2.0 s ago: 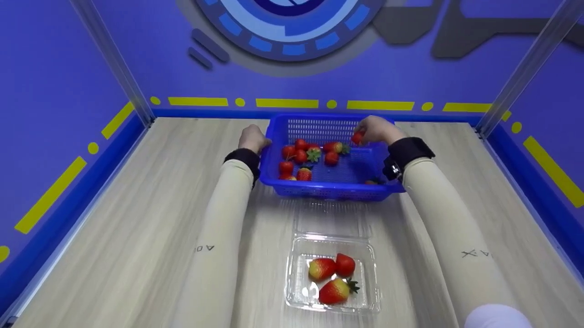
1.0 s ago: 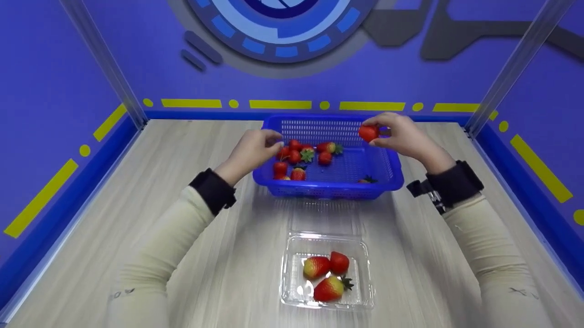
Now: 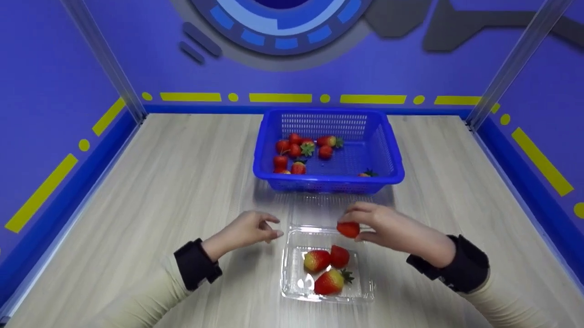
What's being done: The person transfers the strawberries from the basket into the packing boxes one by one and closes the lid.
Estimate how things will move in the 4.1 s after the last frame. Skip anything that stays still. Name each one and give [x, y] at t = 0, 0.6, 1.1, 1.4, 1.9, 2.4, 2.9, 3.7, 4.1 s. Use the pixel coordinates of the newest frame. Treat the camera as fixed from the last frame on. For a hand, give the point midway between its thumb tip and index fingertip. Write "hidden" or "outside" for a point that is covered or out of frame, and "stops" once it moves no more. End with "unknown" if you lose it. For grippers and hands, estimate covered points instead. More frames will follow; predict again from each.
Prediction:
red strawberry with thin stem: [349, 229] [346, 258] [344, 261] [343, 262] [343, 263] [343, 260] [345, 254] stops
left hand: [284, 232] [293, 257] [293, 257] [292, 257] [292, 256] [294, 256] [277, 227] [261, 141] [261, 120]
right hand: [350, 235] [350, 259] [349, 264] [347, 264] [348, 264] [348, 261] [354, 258] [348, 169] [345, 125]

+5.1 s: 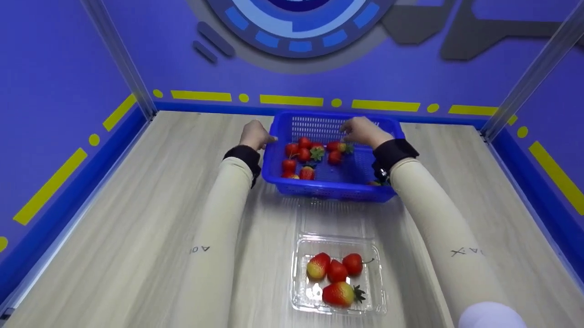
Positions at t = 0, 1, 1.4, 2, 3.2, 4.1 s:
small red strawberry: [335, 158] [335, 159] [337, 155] [341, 150] [359, 149] [352, 247]

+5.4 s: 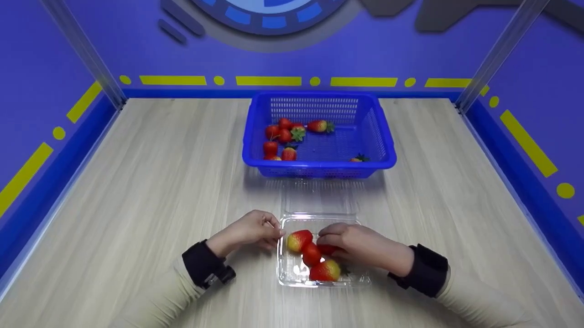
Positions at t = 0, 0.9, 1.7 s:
left hand: [285, 238] [274, 206] [253, 118]
right hand: [328, 251] [334, 221] [336, 88]

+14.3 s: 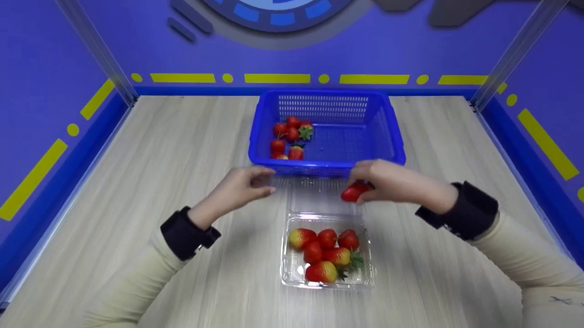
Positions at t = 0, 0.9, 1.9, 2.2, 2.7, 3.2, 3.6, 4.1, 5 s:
long red leafy strawberry: [356, 191] [332, 252] [322, 251] stops
left hand: [279, 186] [292, 232] [289, 240] [290, 241] [290, 244] [291, 243] [291, 243] [284, 225] [257, 109]
right hand: [357, 201] [337, 260] [326, 257] [327, 255] [326, 256] [327, 257] [327, 255] [332, 235] [344, 130]

